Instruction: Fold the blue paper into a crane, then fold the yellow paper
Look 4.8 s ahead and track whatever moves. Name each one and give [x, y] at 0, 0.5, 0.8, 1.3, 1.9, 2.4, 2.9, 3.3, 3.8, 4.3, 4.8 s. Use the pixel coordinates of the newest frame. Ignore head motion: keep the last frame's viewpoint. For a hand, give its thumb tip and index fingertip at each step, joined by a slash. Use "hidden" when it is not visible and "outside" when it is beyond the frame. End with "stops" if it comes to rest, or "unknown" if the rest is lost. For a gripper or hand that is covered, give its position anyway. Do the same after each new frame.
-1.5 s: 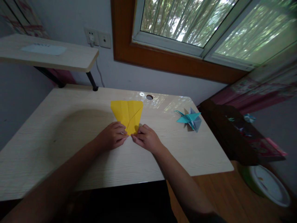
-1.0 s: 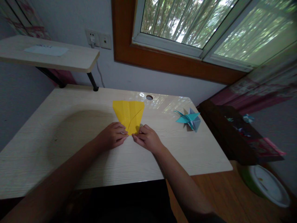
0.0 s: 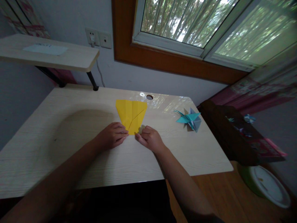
left hand: [125, 137]/[130, 136] [126, 136]/[131, 131] [125, 137]/[131, 131] [126, 138]/[132, 132] [126, 137]/[131, 131] [125, 136]/[131, 129] [125, 137]/[131, 129] [125, 137]/[131, 131] [125, 137]/[131, 134] stops
right hand: [137, 136]/[141, 141] [137, 136]/[139, 140] [137, 136]/[138, 139] [137, 135]/[136, 136] [136, 137]/[134, 138] [135, 140]/[132, 139] [134, 141]/[131, 140] [134, 140]/[131, 140] [134, 140]/[131, 140] [134, 140]/[131, 139] [135, 138]/[131, 135]

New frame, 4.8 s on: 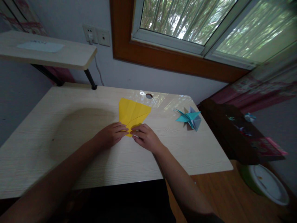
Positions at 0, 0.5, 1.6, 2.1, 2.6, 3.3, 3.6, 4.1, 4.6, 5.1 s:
yellow folded paper: [133, 114] [136, 115] [136, 115] [136, 114] [138, 115] [138, 116] [139, 116] [141, 124] [139, 127] [132, 123]
left hand: [123, 135]/[129, 134] [120, 132]/[127, 132] [122, 132]/[122, 128] [121, 129]/[122, 127] [119, 127]/[123, 119] [123, 131]/[125, 125] [119, 128]/[124, 124] [120, 133]/[125, 132] [120, 135]/[125, 134] [113, 123]/[114, 122]
right hand: [134, 138]/[130, 135] [139, 131]/[135, 127] [140, 128]/[140, 124] [144, 127]/[141, 122] [142, 130]/[136, 124] [136, 132]/[131, 126] [137, 132]/[132, 126] [135, 134]/[131, 128] [137, 134]/[133, 132] [152, 123]/[150, 122]

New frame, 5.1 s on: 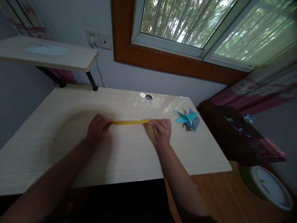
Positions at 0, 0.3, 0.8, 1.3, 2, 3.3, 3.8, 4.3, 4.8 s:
yellow folded paper: [132, 123] [132, 116] [135, 120] [135, 123] stops
left hand: [113, 123]/[114, 122] [107, 117]/[107, 117] [110, 117]/[109, 113] [112, 117]/[110, 114] [108, 118]/[110, 113] [113, 121]/[113, 119] [111, 118]/[109, 119] [111, 120]/[105, 112] [114, 122]/[111, 112]
right hand: [151, 123]/[149, 122] [163, 118]/[161, 119] [156, 121]/[156, 113] [151, 124]/[150, 116] [154, 122]/[151, 120] [155, 122]/[151, 119] [148, 127]/[148, 121] [148, 123]/[150, 125] [153, 120]/[157, 120]

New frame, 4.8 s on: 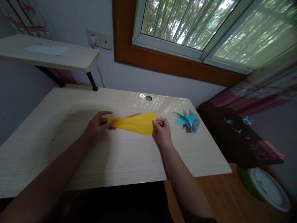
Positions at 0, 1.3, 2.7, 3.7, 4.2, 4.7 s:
yellow folded paper: [135, 124] [137, 124] [141, 127] [140, 119] stops
left hand: [114, 123]/[112, 113] [115, 126]/[117, 115] [119, 130]/[126, 128] [122, 134]/[126, 130] [121, 135]/[126, 133] [121, 136]/[127, 134]
right hand: [154, 122]/[158, 121] [158, 120]/[162, 118] [133, 136]/[127, 130] [133, 135]/[128, 129] [136, 132]/[133, 125] [138, 130]/[136, 123]

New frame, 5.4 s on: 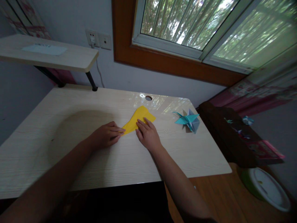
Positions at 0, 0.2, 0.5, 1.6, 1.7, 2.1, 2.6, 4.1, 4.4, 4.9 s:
right hand: [137, 130]/[136, 123] [138, 130]/[136, 123] [138, 130]/[136, 122] [140, 128]/[141, 120] [140, 128]/[141, 120] [140, 128]/[139, 122] [136, 132]/[132, 129] [135, 135]/[133, 125] [139, 131]/[142, 119] [146, 126]/[150, 116]

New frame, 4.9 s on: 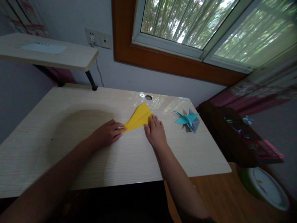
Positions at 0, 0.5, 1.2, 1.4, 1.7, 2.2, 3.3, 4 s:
yellow folded paper: [139, 117] [140, 117] [140, 118] [140, 118] [140, 118] [139, 119] [137, 123] [139, 123]
left hand: [121, 134]/[127, 129] [121, 134]/[128, 130] [121, 134]/[127, 130] [121, 134]/[128, 131] [121, 134]/[127, 131] [120, 134]/[123, 134] [120, 135]/[126, 134] [121, 136]/[128, 131]
right hand: [146, 125]/[150, 116] [132, 138]/[127, 127] [133, 134]/[130, 125] [134, 133]/[131, 124] [135, 132]/[133, 123] [135, 132]/[132, 125] [145, 124]/[143, 119] [135, 134]/[130, 128]

